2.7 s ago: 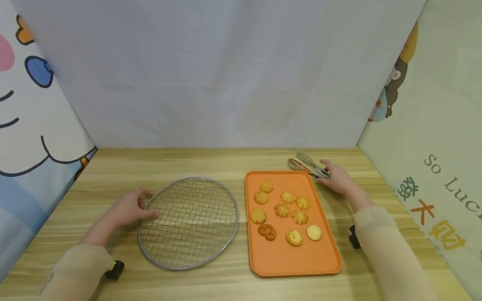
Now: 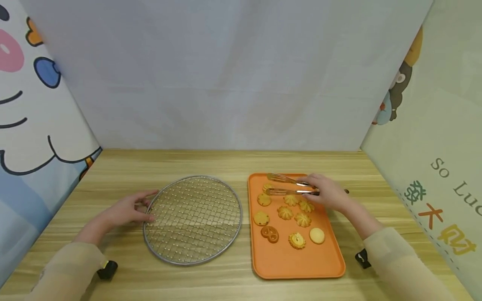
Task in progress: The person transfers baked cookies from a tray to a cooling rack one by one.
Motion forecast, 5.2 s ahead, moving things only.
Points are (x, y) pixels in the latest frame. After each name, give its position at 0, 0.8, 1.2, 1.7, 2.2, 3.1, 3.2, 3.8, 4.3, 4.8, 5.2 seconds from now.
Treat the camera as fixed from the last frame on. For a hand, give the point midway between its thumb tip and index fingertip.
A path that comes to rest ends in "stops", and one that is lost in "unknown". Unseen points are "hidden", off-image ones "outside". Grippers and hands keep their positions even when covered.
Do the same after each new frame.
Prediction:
metal tongs: (297, 186) (296, 185) (295, 186) (295, 186) (295, 182) (273, 169) (268, 168) (240, 174) (227, 181) (225, 184) (226, 185)
golden swirl cookie: (268, 188) (268, 188) (268, 188) (268, 187) (268, 182) (245, 167) (240, 167) (214, 174) (203, 182) (202, 186) (202, 189)
right hand: (293, 187) (292, 187) (291, 186) (291, 185) (291, 184) (270, 170) (266, 169) (241, 173) (229, 181) (227, 183) (227, 184)

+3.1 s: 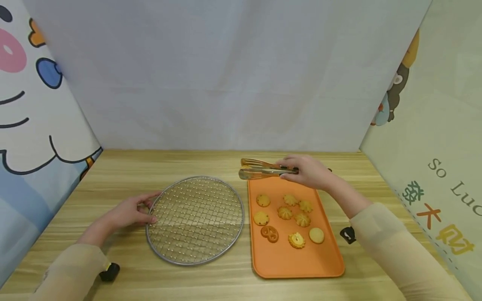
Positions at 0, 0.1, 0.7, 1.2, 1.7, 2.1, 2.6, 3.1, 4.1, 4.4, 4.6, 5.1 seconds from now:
metal tongs: (274, 170) (270, 169) (241, 175) (229, 181) (226, 184) (227, 185) (229, 183) (242, 179) (281, 176) (287, 182) (289, 186) (292, 195)
golden swirl cookie: (247, 168) (242, 168) (216, 174) (205, 183) (204, 186) (204, 189) stops
right hand: (272, 170) (268, 170) (243, 174) (231, 181) (228, 184) (228, 184) (233, 182) (245, 178) (280, 177) (285, 183) (287, 187) (288, 195)

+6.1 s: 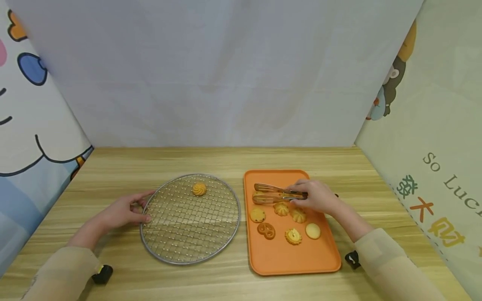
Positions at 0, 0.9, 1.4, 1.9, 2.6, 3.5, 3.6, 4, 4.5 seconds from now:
metal tongs: (285, 194) (285, 187) (274, 179) (258, 179) (239, 186) (238, 188) (238, 187) (242, 187) (255, 182)
round chocolate chip cookie: (258, 196) (256, 189) (245, 181) (230, 180) (216, 189) (215, 192) stops
right hand: (282, 194) (282, 188) (272, 181) (258, 180) (241, 185) (240, 186) (240, 186) (244, 185) (255, 181)

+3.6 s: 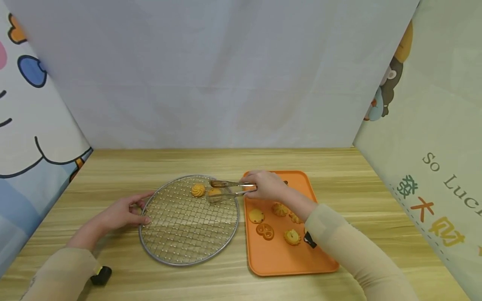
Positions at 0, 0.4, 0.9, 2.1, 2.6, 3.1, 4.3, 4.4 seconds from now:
metal tongs: (237, 188) (241, 187) (254, 182) (286, 195) (285, 209) stops
right hand: (239, 187) (243, 186) (254, 182) (283, 197) (282, 208) stops

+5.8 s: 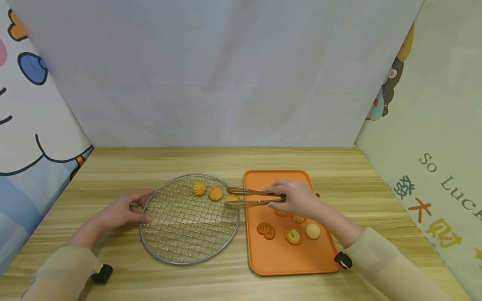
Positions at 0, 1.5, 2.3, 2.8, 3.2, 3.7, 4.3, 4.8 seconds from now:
metal tongs: (261, 198) (251, 203) (264, 201) (281, 201) (291, 207) (298, 220) (297, 223) (296, 224)
round chocolate chip cookie: (232, 200) (224, 207) stops
right hand: (261, 196) (251, 201) (262, 200) (278, 199) (290, 205) (295, 215) stops

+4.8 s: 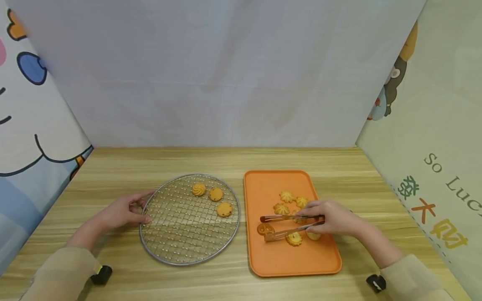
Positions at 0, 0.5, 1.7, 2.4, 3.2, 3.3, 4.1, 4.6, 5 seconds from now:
metal tongs: (297, 225) (297, 223) (295, 217) (280, 207) (254, 209) (252, 209) (245, 214) stops
brown pretzel-shaped cookie: (266, 231) (265, 230) (263, 225) (247, 216) (223, 218) (221, 219) (217, 227) stops
right hand: (295, 219) (295, 219) (293, 213) (281, 203) (257, 204) (255, 205) (248, 209) stops

